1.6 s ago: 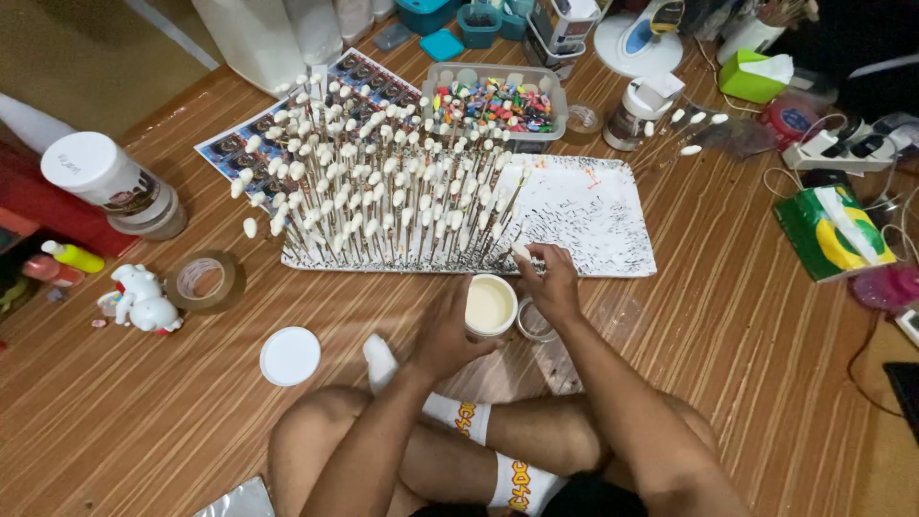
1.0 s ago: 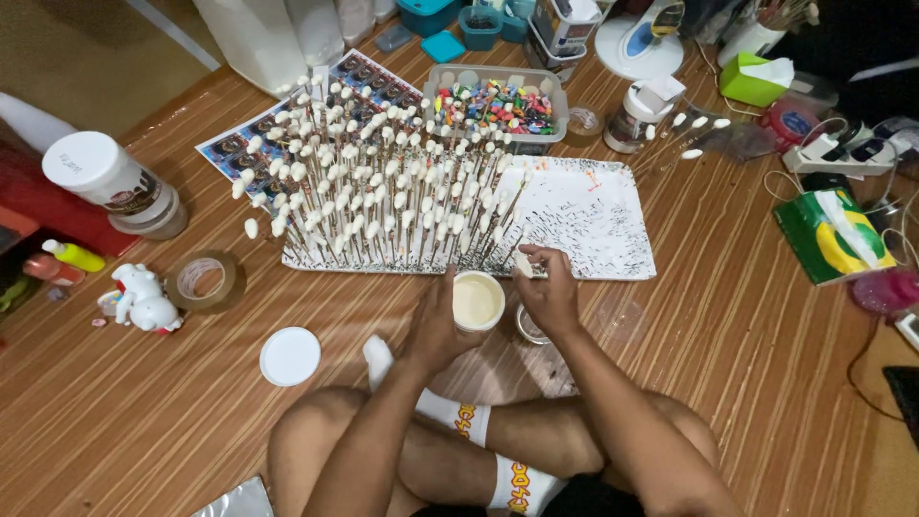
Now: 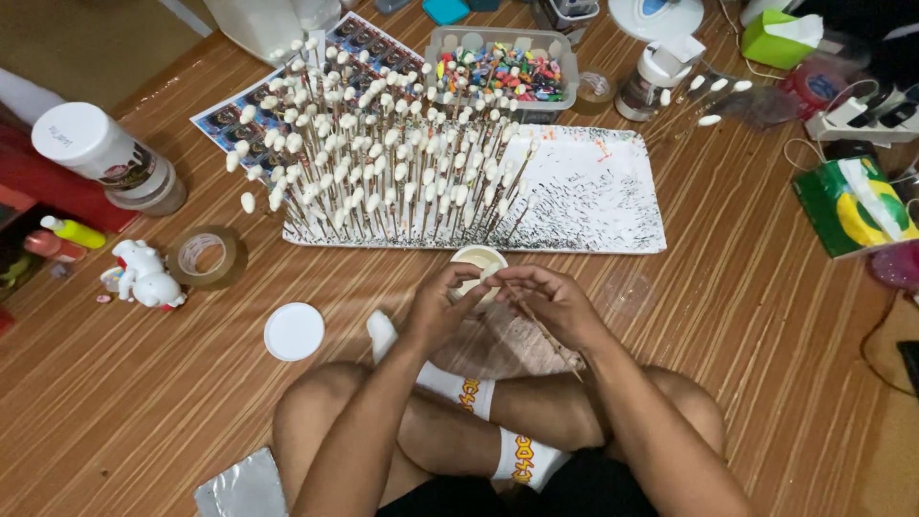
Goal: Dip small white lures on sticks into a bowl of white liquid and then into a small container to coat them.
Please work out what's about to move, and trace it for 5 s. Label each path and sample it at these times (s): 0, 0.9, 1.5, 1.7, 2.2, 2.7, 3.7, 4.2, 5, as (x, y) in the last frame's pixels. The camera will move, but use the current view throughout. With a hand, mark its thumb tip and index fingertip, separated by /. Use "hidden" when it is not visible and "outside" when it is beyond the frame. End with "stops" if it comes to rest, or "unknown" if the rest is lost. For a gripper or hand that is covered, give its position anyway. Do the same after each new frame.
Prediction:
white lure on a wooden stick: (520, 303) (507, 257) (486, 274) (485, 276) (488, 274) (489, 274) (491, 277) (500, 272) (506, 277)
left hand: (482, 291)/(477, 277) (463, 274)/(445, 263) (450, 269)/(438, 260) (452, 270)/(439, 261) (450, 270)/(441, 262) (451, 271)/(442, 262) (493, 287)/(500, 286) (506, 303)/(515, 299) (493, 303)/(499, 292)
right hand: (525, 298)/(504, 271) (527, 265)/(520, 264) (494, 276)/(495, 278) (495, 279)/(494, 282) (501, 275)/(499, 282) (505, 272)/(503, 284) (556, 307)/(530, 289) (516, 296)/(506, 278) (524, 301)/(516, 288)

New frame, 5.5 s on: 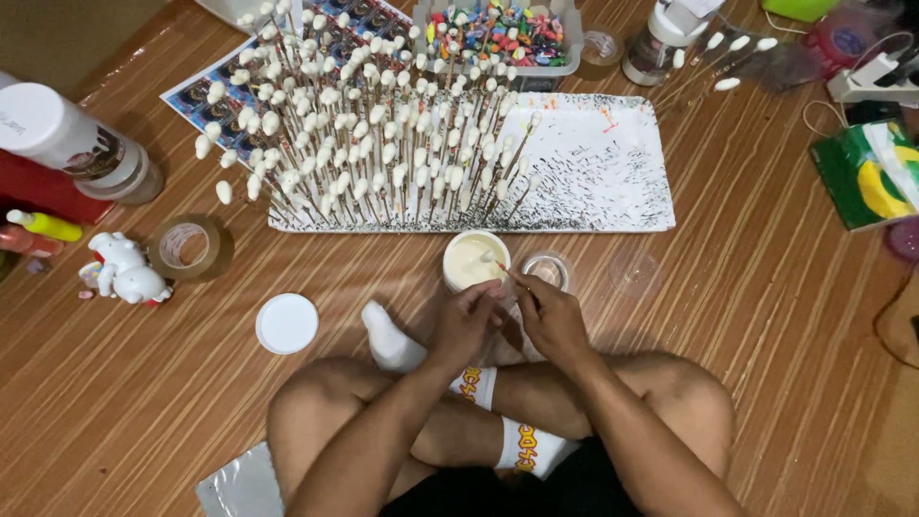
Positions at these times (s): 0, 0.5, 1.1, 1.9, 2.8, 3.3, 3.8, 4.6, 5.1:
white lure on a wooden stick: (503, 267) (504, 262) (505, 263) (501, 272) (497, 264) (501, 256) (500, 267) (559, 278) (554, 287)
left hand: (491, 295)/(496, 284) (490, 297)/(495, 288) (495, 299)/(500, 289) (500, 300)/(504, 290) (505, 313)/(508, 301) (508, 312)/(513, 301) (508, 314)/(512, 303) (513, 324)/(511, 310) (512, 322)/(511, 306)
right hand: (522, 292)/(514, 277) (521, 288)/(514, 276) (522, 288)/(512, 271) (516, 289)/(510, 273) (524, 277)/(515, 269) (523, 277)/(516, 265) (527, 278)/(517, 270) (574, 287)/(567, 285) (564, 300)/(566, 294)

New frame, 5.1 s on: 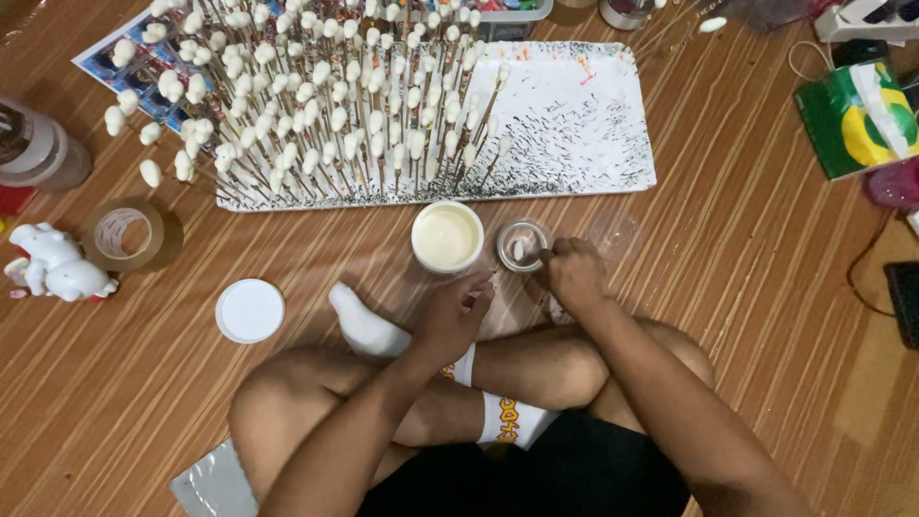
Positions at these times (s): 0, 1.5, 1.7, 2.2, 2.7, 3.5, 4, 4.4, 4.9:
white lure on a wooden stick: (533, 253) (547, 251) (551, 250) (586, 211) (735, 86) (718, 57) (712, 59) (719, 55) (707, 68)
left hand: (490, 295)/(489, 278) (488, 290)/(484, 259) (489, 290)/(484, 257) (503, 258)/(509, 222) (493, 231)/(496, 210) (497, 237)/(498, 209) (507, 230)/(512, 202) (506, 230)/(512, 201) (493, 227)/(504, 199)
right hand: (543, 266)/(545, 260) (573, 268)/(566, 258) (572, 272)/(565, 260) (599, 239)/(593, 223) (703, 110)/(703, 103) (689, 73)/(693, 65) (685, 71)/(686, 66) (691, 71)/(691, 65) (682, 80)/(685, 75)

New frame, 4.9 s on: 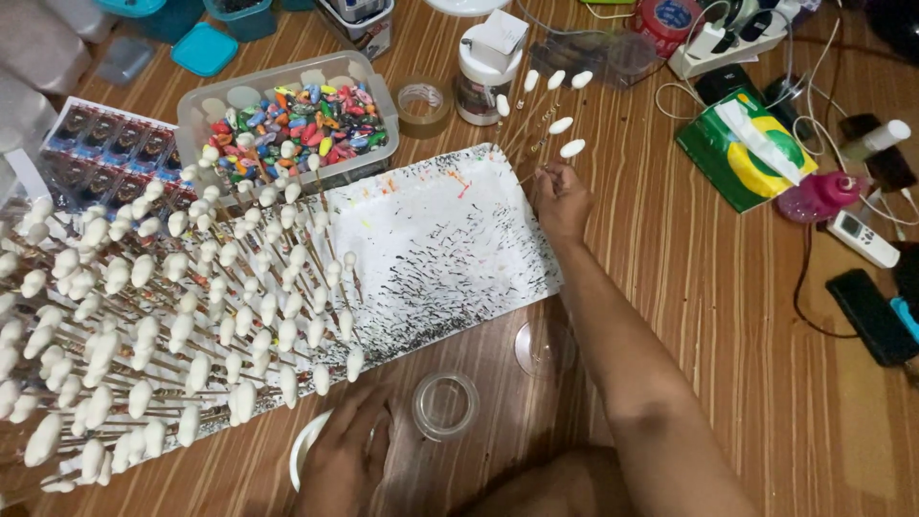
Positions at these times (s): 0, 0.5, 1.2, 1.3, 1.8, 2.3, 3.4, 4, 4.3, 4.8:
white lure on a wooden stick: (563, 158) (560, 156) (561, 156) (561, 157) (524, 246) (459, 425) (556, 418) (586, 174) (579, 148) (566, 143)
right hand: (544, 175)/(545, 169) (543, 175)/(541, 172) (530, 181)/(531, 169) (532, 177)/(528, 169) (522, 271)/(505, 269) (500, 411)/(492, 400) (518, 375)/(522, 365) (552, 191)/(557, 187) (547, 163)/(551, 158) (538, 158)/(541, 157)

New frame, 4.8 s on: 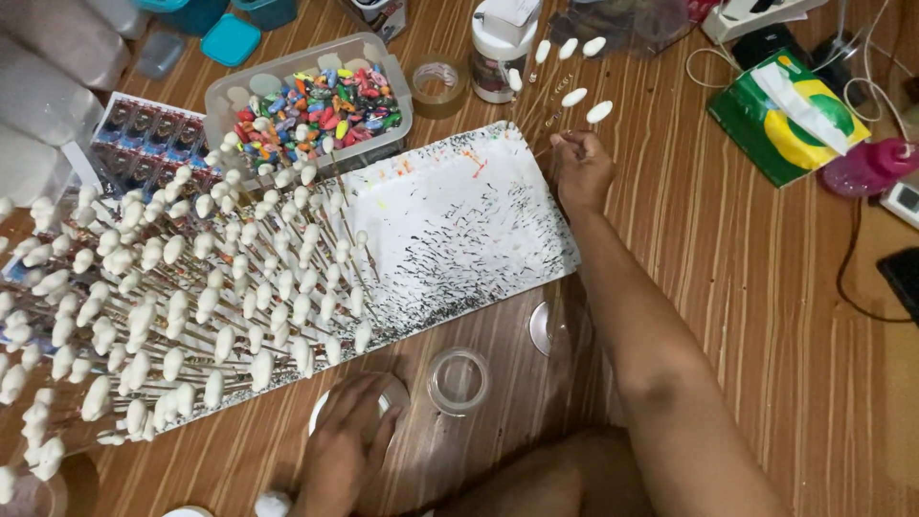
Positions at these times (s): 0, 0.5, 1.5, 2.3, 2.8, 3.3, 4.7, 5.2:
white lure on a wooden stick: (586, 124) (576, 128) (565, 127) (552, 146) stops
white lure on a wooden stick: hidden hidden hidden (401, 308) (388, 327) (384, 436) (369, 409) (368, 408)
left hand: (395, 414)/(388, 381) (395, 412)/(386, 380) (397, 416)/(385, 378) (375, 468)/(327, 404) (372, 451)/(326, 399) (311, 440)/(315, 410) (342, 444)/(342, 424) (375, 467)/(391, 460)
right hand: (559, 141)/(562, 139) (551, 145)/(553, 148) (561, 150)/(559, 146) (395, 316)/(394, 307) (389, 322)/(381, 321) (454, 443)/(418, 419) (382, 402)/(392, 408) (381, 402)/(392, 409)

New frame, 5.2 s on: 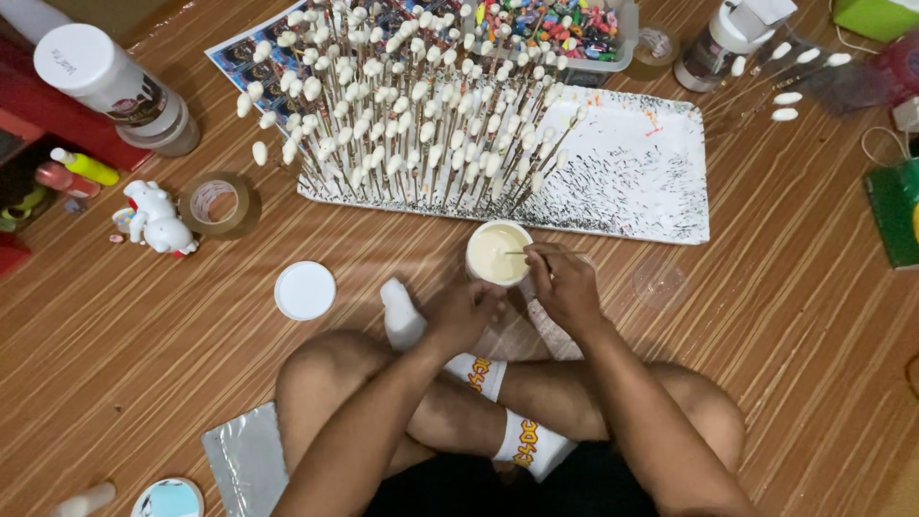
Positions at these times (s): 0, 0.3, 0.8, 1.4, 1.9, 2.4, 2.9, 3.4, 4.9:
white lure on a wooden stick: (515, 253) (515, 250) (515, 255) (518, 255) (543, 276) (528, 263) (538, 254) (539, 257) (531, 267)
left hand: (500, 298)/(505, 304) (501, 296)/(514, 295) (504, 303)/(515, 300) (509, 292)/(524, 289) (527, 270)/(537, 273) (537, 281)/(540, 279) (479, 275)/(486, 265) (478, 268)/(480, 255) (476, 263)/(471, 238)
right hand: (531, 252)/(531, 264) (536, 252)/(532, 264) (526, 254)/(529, 267) (544, 259)/(536, 267) (574, 304)/(568, 284) (548, 294)/(544, 270) (560, 288)/(552, 274) (565, 290)/(555, 276) (555, 290)/(547, 278)

